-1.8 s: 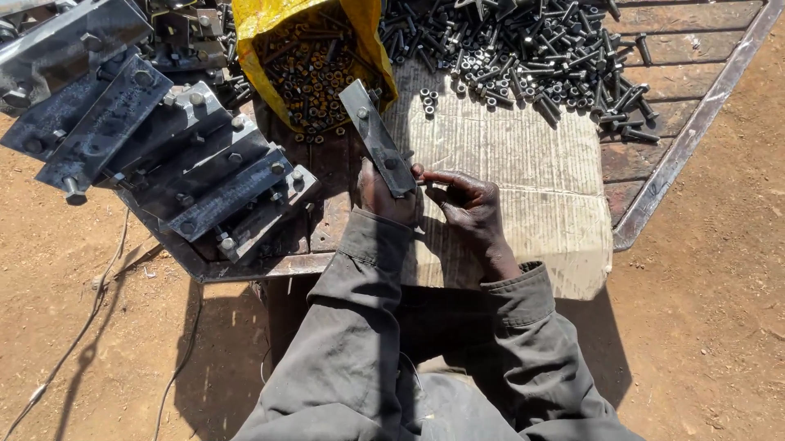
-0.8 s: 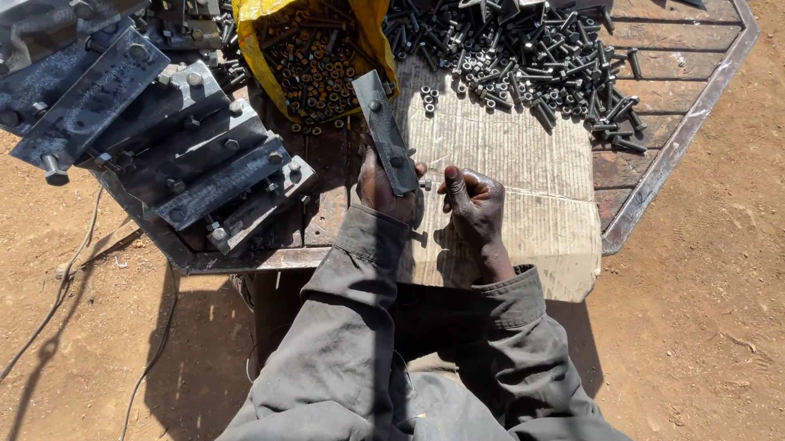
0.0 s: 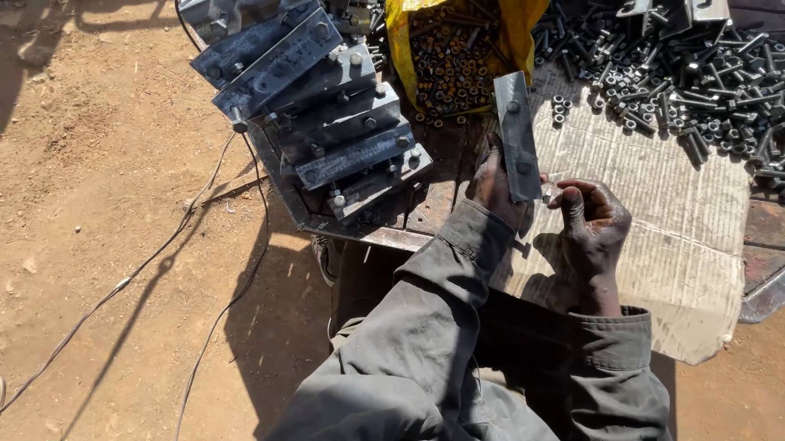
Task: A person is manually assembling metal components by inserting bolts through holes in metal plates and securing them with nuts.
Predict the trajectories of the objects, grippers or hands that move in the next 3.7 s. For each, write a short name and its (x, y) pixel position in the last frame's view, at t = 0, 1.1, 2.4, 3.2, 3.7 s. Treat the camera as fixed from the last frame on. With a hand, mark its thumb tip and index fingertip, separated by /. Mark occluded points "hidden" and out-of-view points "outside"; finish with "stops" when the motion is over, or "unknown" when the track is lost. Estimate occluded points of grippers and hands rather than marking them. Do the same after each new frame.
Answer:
steel angle bracket with bolts: (518, 135) (520, 137) (547, 159) (531, 153) (532, 156)
left hand: (493, 140)/(508, 146) (544, 155)/(533, 161) (569, 194)/(570, 170) (561, 180)/(556, 160) (557, 184)/(553, 163)
right hand: (569, 182)/(559, 186) (662, 175)/(633, 177) (605, 181)/(592, 197) (628, 179)/(597, 214) (630, 179)/(597, 199)

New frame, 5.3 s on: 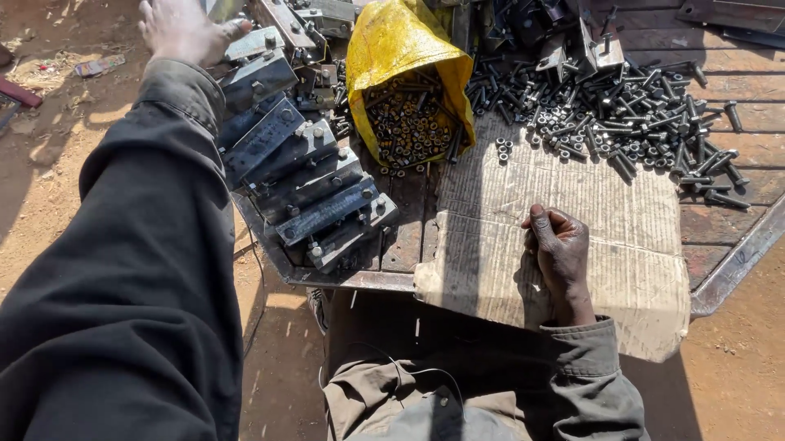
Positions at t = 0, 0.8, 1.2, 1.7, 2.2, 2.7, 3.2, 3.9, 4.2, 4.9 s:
steel angle bracket with bolts: hidden hidden hidden (584, 30) (496, 169) (485, 195) stops
right hand: (533, 207)/(523, 229) (527, 207)/(519, 230) (546, 137)/(555, 152) (590, 51)/(599, 47) (517, 200)/(524, 208) (533, 150)/(559, 132) (563, 153)/(562, 143) (615, 146)/(614, 129) (524, 144)/(545, 123) (542, 161)/(547, 157)

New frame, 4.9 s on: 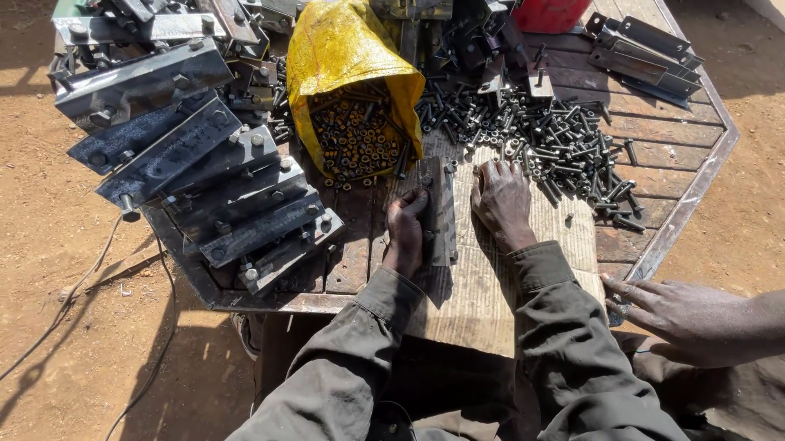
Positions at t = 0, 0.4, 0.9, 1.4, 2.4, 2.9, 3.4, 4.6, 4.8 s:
steel angle bracket with bolts: (439, 211) (440, 212) (449, 226) (427, 231) (442, 236) (444, 235) (450, 232) (435, 225) (437, 224)
handful of hex nuts: hidden hidden hidden (515, 198) (474, 223) (476, 223) (478, 223) hidden hidden
left hand: (428, 190)/(432, 189) (429, 191)/(431, 188) (438, 192)/(440, 192) (424, 190)/(430, 195) (429, 190)/(444, 195) (423, 186)/(445, 191) (444, 182)/(459, 195) (436, 191)/(449, 195) (439, 196)/(448, 197)
right hand: (487, 181)/(492, 177) (476, 188)/(486, 192) (501, 172)/(504, 192) (524, 166)/(504, 169) (475, 190)/(466, 212) (471, 189)/(465, 198) (471, 193)/(464, 196) (477, 187)/(462, 211) (476, 188)/(464, 208)

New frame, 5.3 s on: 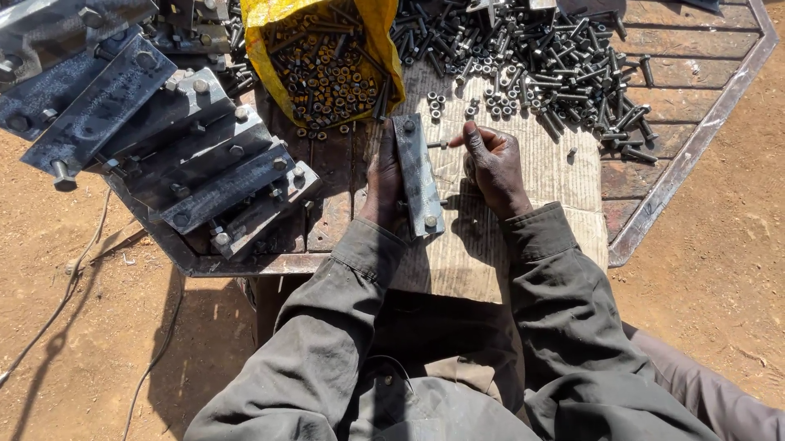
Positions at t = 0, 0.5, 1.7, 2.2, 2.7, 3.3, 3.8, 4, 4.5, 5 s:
steel angle bracket with bolts: (418, 174) (425, 174) (385, 147) (379, 149) (387, 149) (380, 148) (379, 148) (380, 149) (384, 146) (421, 147)
handful of hex nuts: hidden (497, 153) (467, 165) (463, 168) hidden hidden hidden hidden hidden hidden
left hand: (418, 155)/(419, 148) (429, 151)/(423, 136) (373, 158)/(383, 153) (364, 172)/(381, 165) (351, 164)/(370, 157) (354, 162)/(373, 156) (365, 150)/(391, 146) (370, 145)/(387, 146) (357, 157)/(382, 161) (444, 145)/(422, 132)
right hand: (460, 127)/(452, 157) (495, 114)/(477, 126) (441, 170)/(440, 154) (432, 174)/(429, 160) (439, 159)/(443, 177) (460, 141)/(443, 160) (451, 150)/(442, 165) (446, 152)/(439, 167) (445, 159)/(449, 183) (435, 172)/(436, 174)

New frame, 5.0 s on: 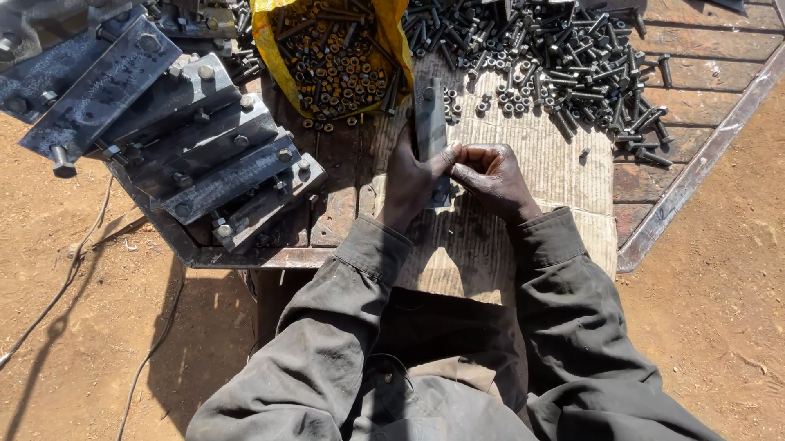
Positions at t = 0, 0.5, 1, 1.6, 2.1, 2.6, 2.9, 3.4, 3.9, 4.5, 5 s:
steel angle bracket with bolts: (432, 141) (417, 152) (425, 158) (435, 170) (445, 174) (441, 176) (447, 179) (441, 176) stops
small hex nut: (453, 173) (460, 183) (462, 186) (458, 185) (465, 194) (457, 192) (464, 205) (459, 190) hidden hidden hidden
left hand: (456, 140)/(433, 126) (440, 138)/(402, 94) (441, 138)/(408, 96) (444, 144)/(435, 111) (455, 160)/(448, 113) (454, 160)/(454, 116) (455, 160)/(454, 114) (450, 158)/(447, 111) (449, 156)/(449, 120) stops
right hand: (445, 167)/(445, 169) (513, 125)/(503, 113) (518, 113)/(488, 119) (497, 123)/(487, 115) (466, 144)/(478, 129) (469, 136)/(476, 132) (481, 122)/(475, 158) (473, 133)/(478, 130) (503, 114)/(487, 120) (493, 116)/(484, 142) (493, 113)/(480, 143)

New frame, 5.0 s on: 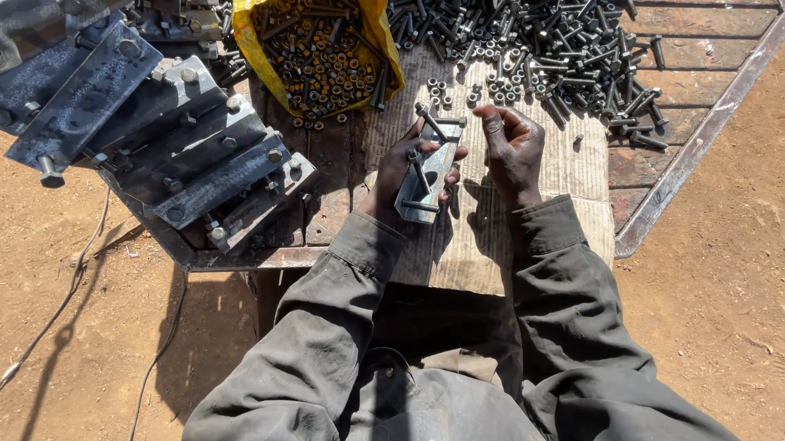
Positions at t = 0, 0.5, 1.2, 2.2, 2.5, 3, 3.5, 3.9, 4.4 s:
steel angle bracket with bolts: (429, 169) (430, 169) (430, 171) (430, 171) (442, 166) (438, 156) (434, 145) (431, 136) (413, 131)
left hand: (439, 151)/(438, 115) (440, 152)/(440, 117) (438, 148)/(439, 114) (439, 145)/(438, 113) (446, 138)/(442, 110) (272, 153)/(250, 132) (336, 138)/(333, 128) (413, 99)/(423, 95) (389, 105)/(384, 107)
right hand: (483, 104)/(471, 135) (478, 106)/(467, 123) (476, 107)/(468, 129) (458, 114)/(460, 142) (459, 124)/(461, 138) unknown

